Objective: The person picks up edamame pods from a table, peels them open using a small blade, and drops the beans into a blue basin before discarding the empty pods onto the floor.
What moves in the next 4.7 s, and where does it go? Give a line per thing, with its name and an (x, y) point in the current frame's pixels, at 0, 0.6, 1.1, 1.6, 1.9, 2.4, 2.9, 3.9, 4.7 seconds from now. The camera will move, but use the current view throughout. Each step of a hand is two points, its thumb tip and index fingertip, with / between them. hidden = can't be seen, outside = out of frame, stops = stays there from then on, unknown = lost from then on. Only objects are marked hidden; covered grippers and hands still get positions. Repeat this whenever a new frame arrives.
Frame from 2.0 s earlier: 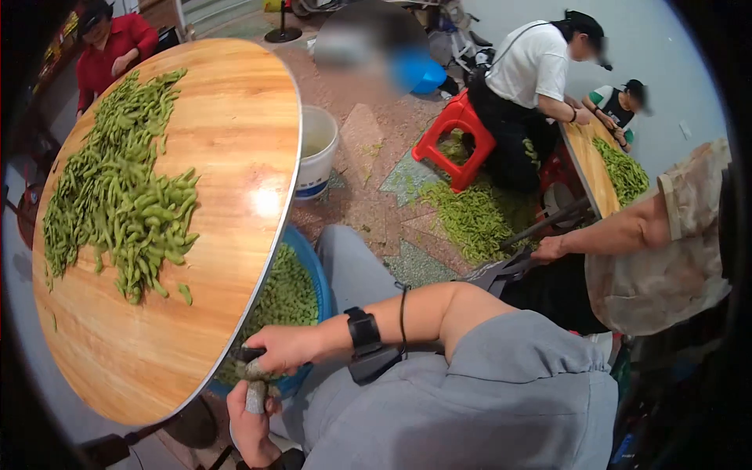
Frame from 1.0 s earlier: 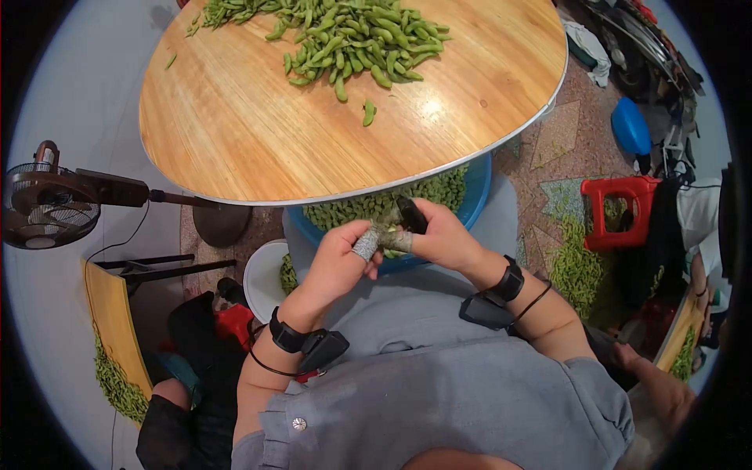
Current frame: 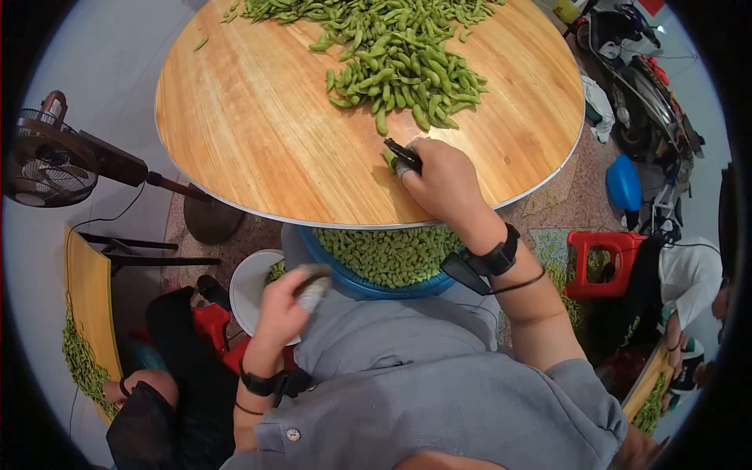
small black-handled blade: (403, 154) (379, 178) (379, 119) (406, 257) (414, 247) (420, 265) (425, 271) (416, 262) (430, 261)
short green edamame pod: (390, 159) (374, 191) hidden hidden hidden hidden hidden hidden hidden
green edamame pod: (381, 121) (381, 121) (373, 131) (373, 262) (380, 244) (392, 251) (401, 262) (403, 276) (410, 292)
left hand: (320, 289)/(323, 273) (358, 251)/(377, 252) (289, 280)/(295, 279) (362, 280)/(369, 272) (375, 262)/(380, 263) (388, 273)/(393, 270) (394, 275)/(396, 278) (391, 291)/(403, 287) (405, 287)/(410, 292)
right hand: (408, 166)/(418, 163) (382, 183)/(392, 176) (379, 130)/(391, 121) (401, 279)/(387, 264) (413, 264)/(401, 247) (420, 283)/(399, 265) (431, 283)/(409, 267) (418, 279)/(427, 261) (419, 271)/(414, 277)

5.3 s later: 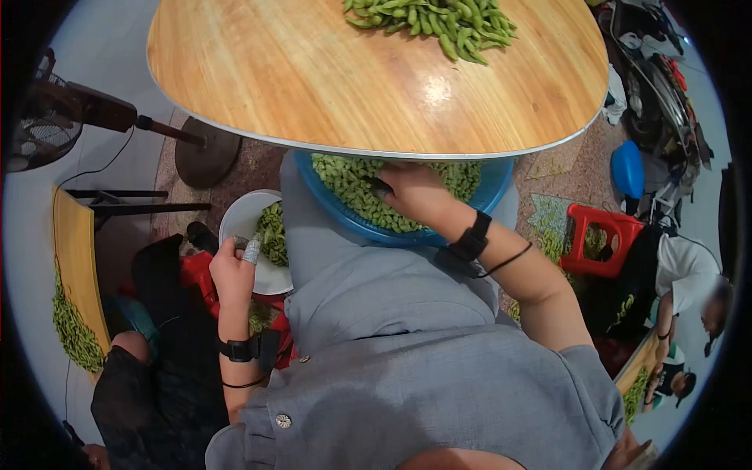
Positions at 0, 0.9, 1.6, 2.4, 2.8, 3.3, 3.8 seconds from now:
small black-handled blade: (380, 186) (434, 193) (478, 98) (478, 132) (474, 128) (471, 135) (478, 154)
green edamame pod: (448, 47) (448, 47) (419, 115) (425, 122) (428, 128) (423, 136) (431, 171)
left hand: (250, 244)/(243, 245) (312, 223)/(316, 214) (414, 138)/(429, 116) (433, 149)/(443, 147) (443, 138)/(435, 136) (429, 152)/(427, 133) (426, 180)/(437, 178)
right hand: (384, 194)/(388, 182) (414, 209)/(414, 201) (455, 112)/(447, 96) (489, 158)/(453, 119) (477, 150)/(442, 118) (469, 142)/(448, 98) (463, 173)/(449, 148)

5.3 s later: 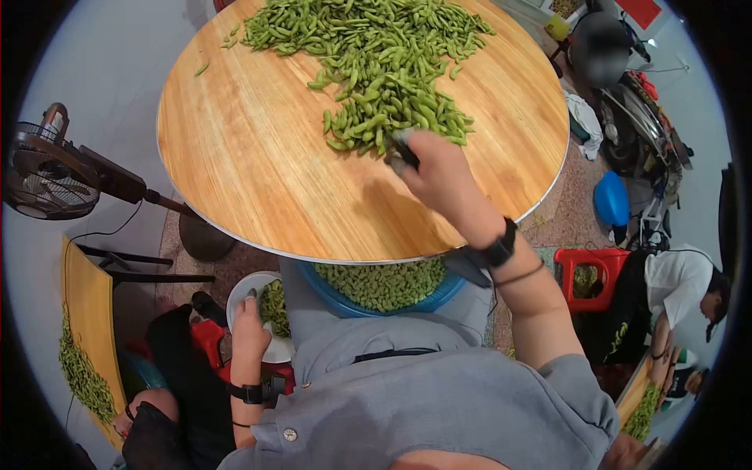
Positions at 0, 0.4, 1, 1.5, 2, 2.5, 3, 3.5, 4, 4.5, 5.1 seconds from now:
small black-handled blade: (404, 152) (408, 159) (444, 182) (443, 209) (427, 245) (429, 249) (423, 261) (429, 275) (427, 240) (432, 199) (433, 202)
green edamame pod: hidden hidden (426, 179) (416, 231) (406, 236) (405, 245) (402, 257) (409, 285) (296, 295) hidden hidden
green edamame pod: hidden hidden (410, 178) (410, 178) (410, 178) (410, 178) (410, 178) (410, 178) (410, 178) (413, 190) (380, 189)
green edamame pod: hidden hidden (411, 167) (411, 167) (411, 167) (411, 167) (411, 167) (411, 167) (411, 167) (410, 177) (406, 193)
left hand: (257, 322)/(255, 304) (327, 279)/(333, 260) (386, 226)/(396, 213) (408, 237)/(411, 235) (396, 243)/(398, 243) (394, 259)/(396, 251) (398, 270)/(390, 257) (399, 302)/(406, 302) (291, 312)/(292, 291) (375, 275)/(385, 265) (386, 207)/(390, 205)
right hand: (395, 163)/(396, 148) (402, 167)/(404, 151) (428, 192)/(425, 177) (428, 223)/(424, 204) (433, 260)/(416, 229) (431, 265)/(410, 232) (426, 280)/(401, 256) (420, 290)/(422, 274) (421, 255)/(424, 242) (436, 211)/(442, 201) (430, 214)/(434, 190)

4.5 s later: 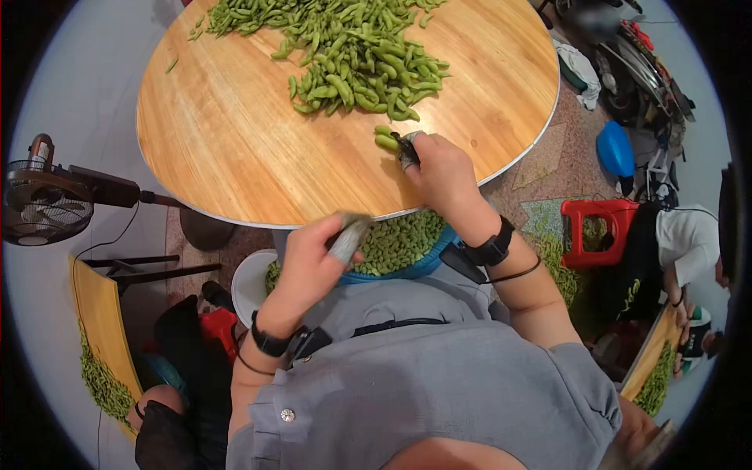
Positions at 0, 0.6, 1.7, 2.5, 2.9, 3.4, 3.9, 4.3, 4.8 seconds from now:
small black-handled blade: (407, 149) (406, 150) (409, 202) (414, 229) (399, 243) (368, 156) (423, 207) (408, 211) (411, 224)
green edamame pod: (387, 142) (348, 145) (383, 199) (395, 238) (338, 253) hidden hidden hidden hidden
green edamame pod: (384, 130) (379, 146) (388, 159) (388, 159) (388, 159) (373, 166) (382, 193) (386, 206) (389, 222)
left hand: (350, 236)/(361, 224) (353, 162)/(359, 159) (376, 217)/(384, 213) (374, 265)/(387, 260) (321, 270)/(328, 262) (299, 276)/(297, 255) (379, 227)/(394, 217) (371, 233)/(382, 219) (387, 245)/(393, 249)
right hand: (413, 161)/(418, 150) (404, 164)/(405, 137) (416, 221)/(382, 199) (409, 250)/(412, 231) (408, 251)/(405, 235) (381, 169)/(385, 155) (420, 218)/(406, 192) (415, 230)/(389, 202) (414, 240)/(381, 217)

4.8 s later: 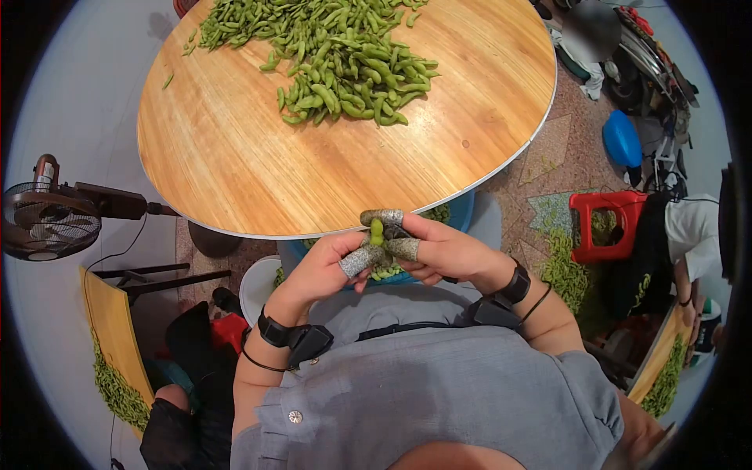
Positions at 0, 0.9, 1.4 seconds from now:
small black-handled blade: (397, 233) (397, 244) (386, 253)
green edamame pod: (376, 231) (384, 262) (314, 261)
left hand: (375, 254)/(381, 258) (370, 278)/(382, 278) (306, 289)/(316, 277)
right hand: (400, 249)/(368, 226) (393, 263)/(393, 241) (396, 256)/(396, 245)

